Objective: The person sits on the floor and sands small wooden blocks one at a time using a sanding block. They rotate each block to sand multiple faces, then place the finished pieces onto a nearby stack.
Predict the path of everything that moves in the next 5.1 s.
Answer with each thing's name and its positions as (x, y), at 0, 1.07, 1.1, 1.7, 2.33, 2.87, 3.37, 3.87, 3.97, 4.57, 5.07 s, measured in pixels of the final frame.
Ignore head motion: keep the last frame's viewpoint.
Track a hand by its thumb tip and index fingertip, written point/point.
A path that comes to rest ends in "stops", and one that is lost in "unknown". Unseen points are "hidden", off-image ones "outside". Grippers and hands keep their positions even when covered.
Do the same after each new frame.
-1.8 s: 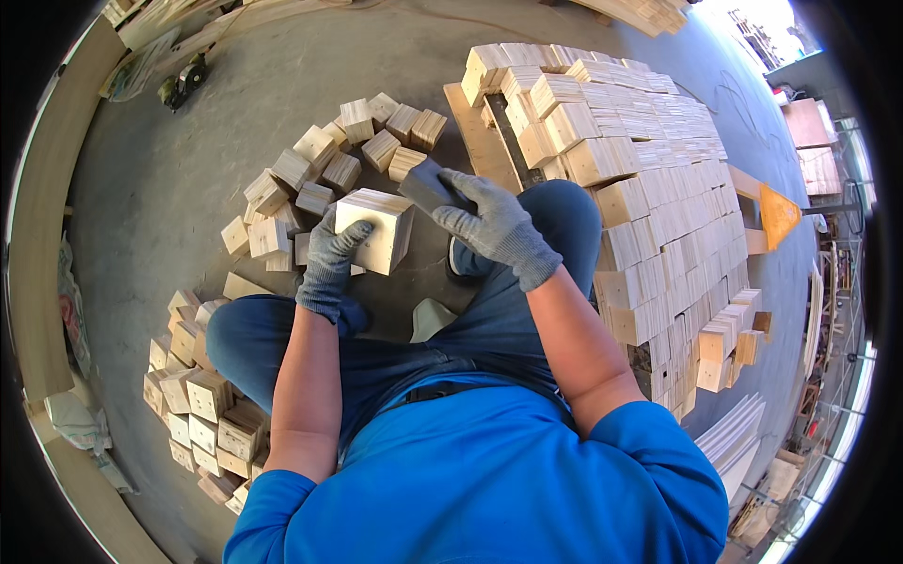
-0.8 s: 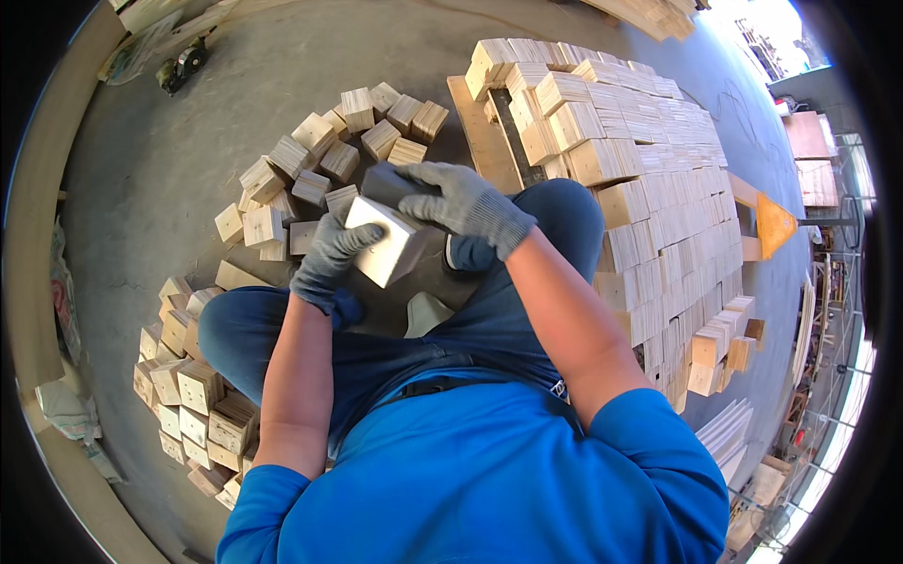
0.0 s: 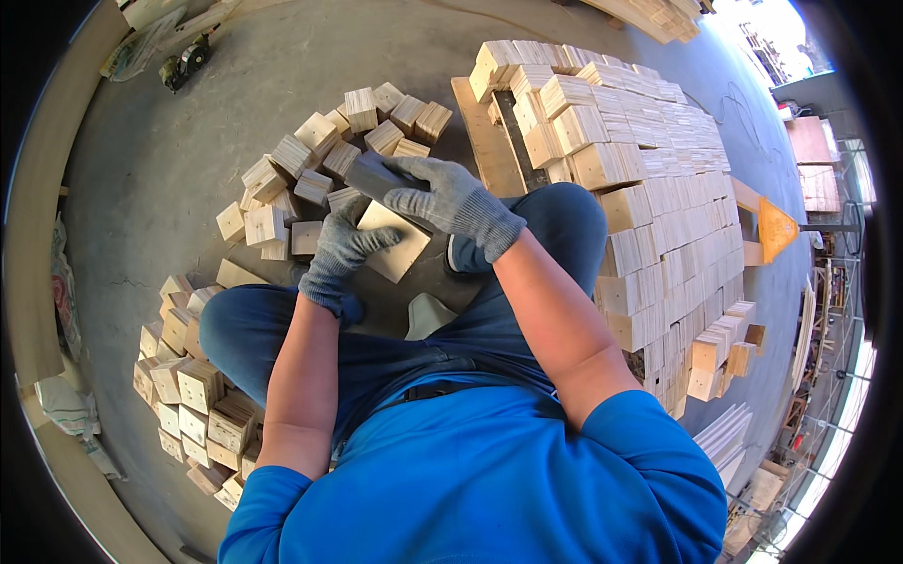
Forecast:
dark sanding block: (378, 179) (431, 205) (430, 208) (435, 225) (447, 205) (361, 199) (359, 203) (427, 202) (430, 210) (413, 182) (399, 172)
layered wooden block: (394, 240) (367, 213) (367, 212) (399, 182) (379, 214) (361, 231) (362, 221) (364, 211) (367, 212) (374, 219) (366, 219)
left hand: (399, 239)/(391, 203) (368, 211)/(354, 184) (371, 210)/(355, 183) (444, 235)/(373, 131) (397, 246)/(355, 196) (395, 238)/(359, 197) (378, 229)/(366, 205) (380, 241)/(342, 198) (384, 242)/(348, 198) (382, 249)/(363, 201) (365, 243)/(358, 203)
right hand: (396, 201)/(396, 165) (442, 188)/(428, 195) (440, 191)/(425, 199) (449, 179)/(407, 176) (448, 192)/(442, 193) (366, 231)/(389, 182) (365, 237)/(384, 185) (425, 199)/(432, 193) (431, 196)/(426, 197) (416, 195)/(422, 176) (404, 182)/(410, 162)

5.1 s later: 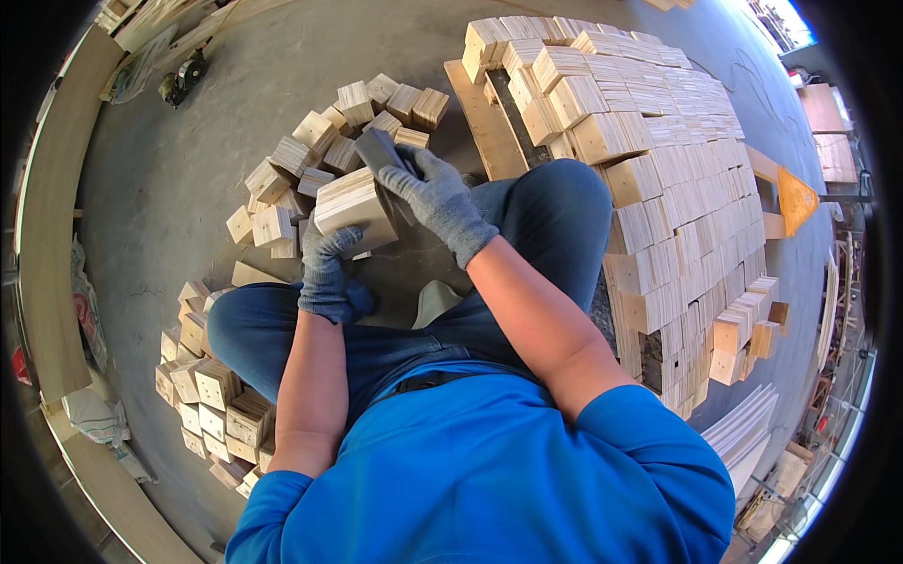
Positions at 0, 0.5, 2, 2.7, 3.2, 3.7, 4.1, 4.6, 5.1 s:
dark sanding block: (384, 162) (379, 160) (412, 235) (399, 194) (388, 161) (383, 173) (347, 196) (420, 168) (589, 101)
layered wooden block: (356, 211) (343, 209) (379, 203) (378, 191) (369, 202) (378, 212) (369, 206) (357, 199) (336, 199)
left hand: (355, 235)/(349, 197) (335, 228)/(336, 197) (383, 224)/(344, 184) (409, 226)/(359, 184) (379, 233)/(337, 193) (393, 236)/(356, 195) (396, 227)/(362, 188) (371, 224)/(327, 191) (328, 215)/(319, 189)
right hand: (388, 171)/(395, 150) (379, 177)/(390, 148) (411, 192)/(391, 200) (412, 194)/(390, 196) (397, 177)/(409, 154) (388, 194)/(404, 161) (360, 226)/(369, 180) (419, 175)/(436, 159) (587, 121)/(608, 101)

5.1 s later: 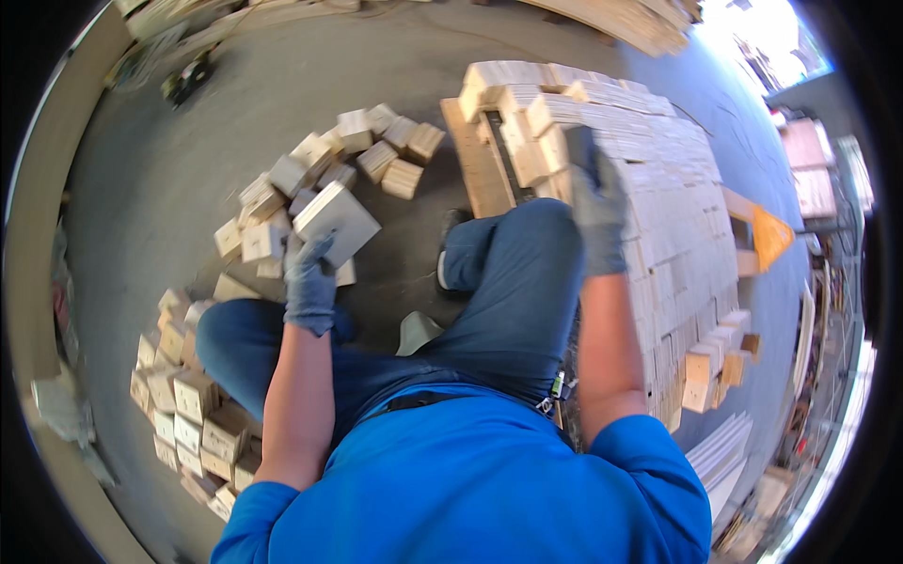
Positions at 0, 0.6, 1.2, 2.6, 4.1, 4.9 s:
dark sanding block: (581, 151) (644, 270) (643, 286) (643, 286) (645, 278) (643, 261)
layered wooden block: (336, 224) (335, 226) (402, 247) (558, 82) stops
left hand: (327, 239)/(320, 212) (311, 229)/(322, 221) (400, 276)/(383, 223) (392, 255)/(381, 238) (388, 270)/(375, 251) (363, 282)/(360, 275)
right hand: (577, 169)/(597, 151) (629, 279)/(656, 274) (456, 247)/(466, 170) (576, 100)/(563, 68) (632, 283)/(665, 280) (622, 271)/(654, 253)

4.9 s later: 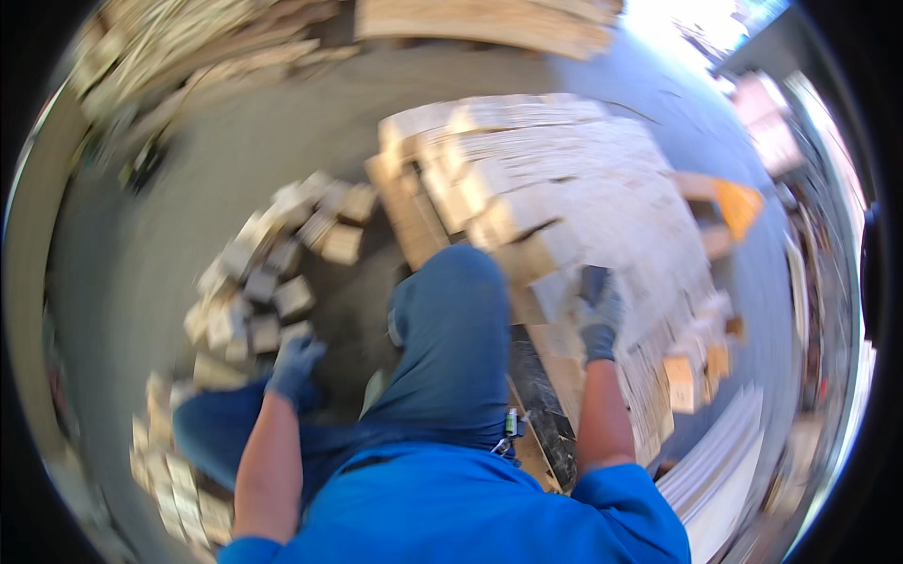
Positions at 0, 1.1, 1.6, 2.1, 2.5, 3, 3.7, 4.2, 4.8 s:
dark sanding block: (594, 286) (588, 258) (572, 256) (565, 211) (327, 289) (353, 298) (278, 334) (283, 303) (278, 307)
layered wooden block: (226, 327) (237, 313) (238, 324) (284, 283) (312, 316) (316, 313) (280, 296) stops
left hand: (323, 348)/(321, 341) (251, 313)/(214, 307) (242, 321)/(229, 320) (263, 290)/(276, 281) (298, 321)/(307, 307) (284, 319)/(293, 309) (259, 308)/(288, 289) (271, 308)/(297, 291) (259, 314)/(288, 293)
right hand: (578, 298)/(610, 272) (592, 273)/(612, 251) (563, 274)/(597, 254) (541, 217)/(578, 197) (320, 306)/(339, 269) (348, 292)/(362, 280) (297, 363)/(294, 306) (294, 332)/(296, 279) (291, 339)/(291, 289)

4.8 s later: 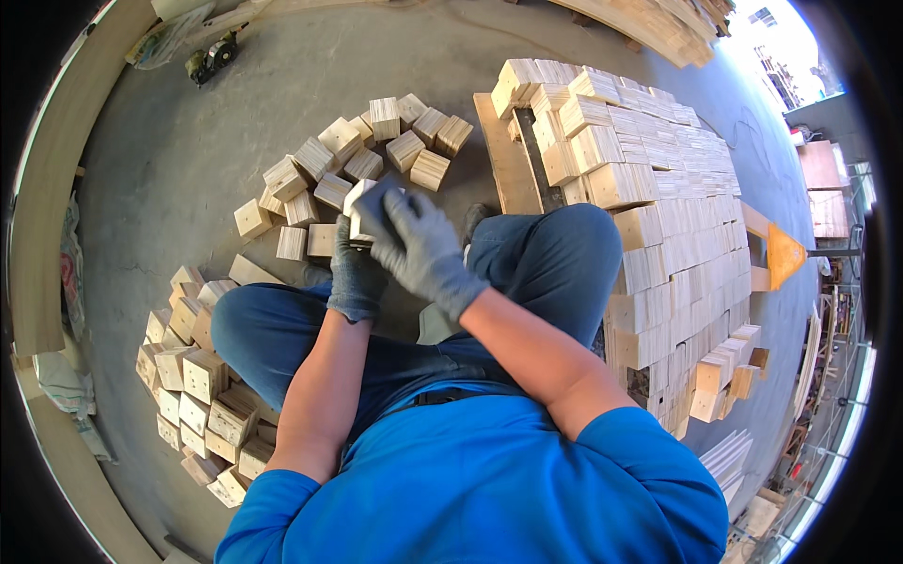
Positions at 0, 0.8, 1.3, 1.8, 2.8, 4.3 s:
dark sanding block: (378, 209) (372, 225) (366, 241) (420, 171) (447, 198) (440, 183)
layered wooden block: (363, 209) (369, 199) (368, 204) (388, 219) (396, 222) (408, 231)
left hand: (335, 218)/(371, 201) (333, 216)/(370, 203) (335, 220)/(376, 209) (356, 218)/(387, 213) (370, 213)/(390, 204) (381, 221)/(405, 215)
right hand: (378, 247)/(392, 193) (376, 269)/(377, 214) (373, 281)/(375, 223) (412, 201)/(438, 155) (443, 210)/(454, 182) (431, 198)/(444, 173)

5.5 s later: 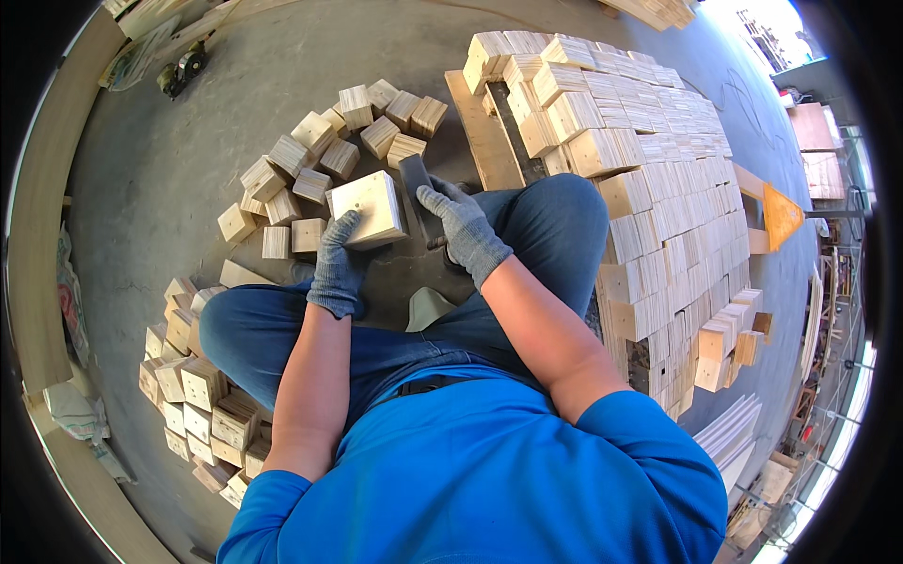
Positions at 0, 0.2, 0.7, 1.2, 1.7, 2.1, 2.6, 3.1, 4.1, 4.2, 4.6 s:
dark sanding block: (419, 195) (417, 202) (421, 197) (425, 198) (397, 191) (351, 199) (362, 196) (429, 186) (410, 192) (402, 179) (395, 182)
layered wooden block: (367, 210) (374, 213) (383, 217) (389, 218) (377, 223) (369, 227) (360, 233) (368, 207) (349, 210) (352, 215) (359, 225)
left hand: (353, 214)/(369, 203) (364, 220)/(363, 194) (383, 232)/(366, 194) (394, 249)/(360, 199) (394, 250)/(357, 203) (398, 247)/(367, 204) (394, 247)/(362, 207) (384, 243)/(338, 195) (341, 227)/(338, 199) (343, 231)/(342, 201) (345, 239)/(355, 209)
right hand: (419, 189)/(418, 178) (418, 193)/(414, 184) (423, 191)/(420, 180) (421, 196)/(423, 177) (395, 211)/(410, 173) (362, 228)/(371, 177) (370, 225)/(382, 178) (427, 192)/(437, 173) (406, 198)/(412, 173) (401, 184)/(407, 158) (395, 195)/(399, 165)

